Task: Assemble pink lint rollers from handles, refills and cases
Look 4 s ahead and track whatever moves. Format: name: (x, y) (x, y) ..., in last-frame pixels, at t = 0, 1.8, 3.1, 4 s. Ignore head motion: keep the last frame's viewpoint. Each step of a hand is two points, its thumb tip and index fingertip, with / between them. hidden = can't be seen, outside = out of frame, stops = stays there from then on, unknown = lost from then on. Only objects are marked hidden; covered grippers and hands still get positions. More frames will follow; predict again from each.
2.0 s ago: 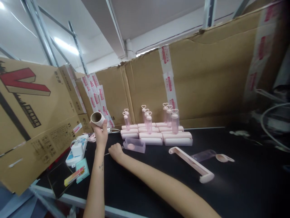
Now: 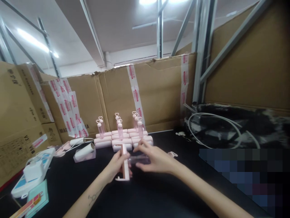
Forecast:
pink roller frame: (125, 162) (140, 181) (177, 148) (177, 148)
translucent purple handle: (140, 160) (154, 181) (190, 140) (190, 140)
white refill roll: hidden hidden (123, 154) (112, 159)
pink roller frame: (142, 139) (142, 139) (126, 155) hidden
translucent purple handle: (141, 131) (141, 131) (136, 166) (137, 164)
pink heart handle cap: (140, 121) (140, 121) (150, 176) (145, 165)
right hand: (140, 159)/(136, 152) (152, 196)/(144, 175) (152, 154)/(153, 152) (149, 169)/(136, 157)

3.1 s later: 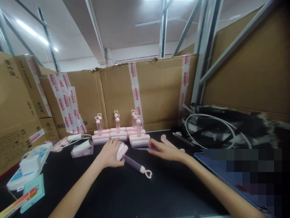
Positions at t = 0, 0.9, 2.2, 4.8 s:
white refill roll: (121, 151) (110, 155) (105, 160) (122, 144)
translucent purple case: hidden (107, 156) (109, 149) (108, 154)
pink roller frame: (124, 152) hidden (111, 161) (139, 149)
translucent purple handle: (133, 163) (134, 161) (125, 166) (147, 149)
pink heart handle cap: (146, 173) (142, 162) hidden (159, 146)
left hand: (125, 161)/(126, 146) (127, 162)/(128, 159) (113, 150)/(106, 146) (132, 142)/(121, 137)
right hand: (149, 151)/(150, 150) (146, 166)/(134, 154) (156, 145)/(164, 148) (144, 144)/(145, 136)

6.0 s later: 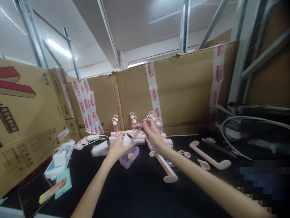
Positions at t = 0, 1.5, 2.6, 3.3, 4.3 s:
metal tweezers: (138, 131) (165, 159) hidden hidden hidden
white refill roll: (126, 141) (113, 159) (102, 159) stops
translucent purple case: (130, 157) (115, 164) (103, 165) stops
pink roller frame: (164, 166) (164, 166) (124, 170) hidden hidden
translucent purple handle: hidden (173, 162) (198, 168) hidden hidden
white refill roll: (162, 149) (162, 149) (162, 149) (162, 149) (123, 156)
translucent purple case: (162, 151) (162, 151) (162, 151) (162, 151) (122, 159)
pink roller frame: (161, 143) (161, 143) (161, 143) (161, 143) (129, 154)
translucent purple handle: (160, 133) (160, 133) (160, 133) (160, 135) (141, 141)
pink heart handle cap: (159, 123) (159, 123) (159, 123) (159, 124) (152, 132)
left hand: (133, 143)/(127, 137) (113, 170)/(114, 151) (126, 155)/(126, 157) unknown
right hand: (144, 123)/(143, 124) (180, 170)/(175, 164) (203, 174)/(204, 172) (162, 129)/(163, 126) (157, 146)/(155, 135)

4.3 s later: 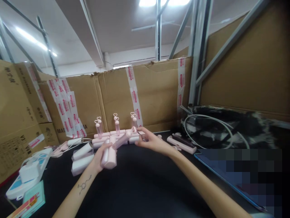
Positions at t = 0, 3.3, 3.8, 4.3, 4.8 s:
white refill roll: (106, 157) (118, 156) (118, 156) (118, 156) (120, 159)
translucent purple case: (104, 161) (117, 151) stops
pink roller frame: (112, 154) (119, 164) (119, 164) (119, 164) (125, 166)
translucent purple handle: (121, 141) hidden (142, 189) (147, 161) (150, 147)
pink heart handle cap: (132, 131) (159, 138) stops

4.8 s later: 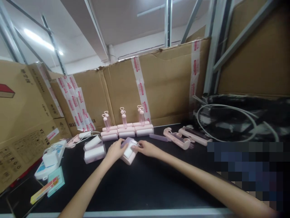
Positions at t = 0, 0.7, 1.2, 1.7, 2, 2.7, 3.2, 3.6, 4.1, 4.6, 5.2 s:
metal tweezers: hidden (156, 124) (134, 141) (132, 141) (137, 133) (137, 136) (137, 138) (137, 138) (133, 139) (121, 144) (119, 145)
white refill roll: (129, 150) (139, 136) (124, 148) (129, 153) (133, 144) (138, 135) (129, 141) (116, 139) (116, 139) (113, 146) (112, 146)
translucent purple case: (125, 144) (117, 153) stops
pink roller frame: (133, 156) (143, 141) (128, 145) (133, 151) (138, 146) (149, 142) (142, 139) stops
left hand: (127, 144)/(125, 140) (115, 137)/(115, 131) (131, 146)/(126, 139) (134, 149)/(130, 142) (140, 143)/(133, 138) (147, 138)/(135, 131) (132, 143)/(127, 134) (117, 144)/(115, 137) (121, 139)/(116, 132) (115, 147)/(113, 137) (115, 147)/(111, 137)
right hand: (133, 147)/(139, 149) (148, 126)/(150, 126) (138, 141)/(139, 146) (142, 145)/(134, 138) (147, 142)/(138, 131) (156, 134)/(153, 133) (142, 140)/(137, 139) (141, 140)/(138, 142) (136, 141)/(132, 140) (124, 146)/(120, 146) (123, 146)/(119, 148)

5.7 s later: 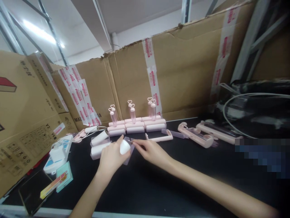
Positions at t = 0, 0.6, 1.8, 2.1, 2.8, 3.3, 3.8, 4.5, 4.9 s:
metal tweezers: (130, 141) (131, 144) (129, 145) (133, 132) (142, 124) (148, 119) (159, 137) hidden hidden
white refill roll: (124, 147) (122, 146) (125, 151) (119, 142) (129, 130) (134, 140) (108, 162) (95, 159) (95, 159)
translucent purple case: (129, 154) (129, 154) (129, 154) (129, 154) (129, 154) (129, 154) (115, 168) (95, 168) (95, 168)
pink lint roller with heart handle: (155, 122) (155, 122) (155, 122) (155, 122) (155, 122) (155, 122) (155, 122) (159, 119) (143, 167)
left hand: (129, 150)/(123, 136) (126, 148)/(120, 134) (125, 152)/(122, 139) (126, 142)/(119, 130) (133, 121)/(127, 119) (135, 139)/(130, 131) (109, 169)/(115, 153) (126, 156)/(123, 135) (157, 144)/(152, 134)
right hand: (135, 145)/(131, 148) (136, 146)/(130, 148) (133, 147)/(133, 153) (135, 131)/(134, 135) (131, 139)/(126, 128) (150, 114)/(141, 119) (164, 140)/(167, 137) (153, 108)/(153, 108) (154, 143)/(146, 130)

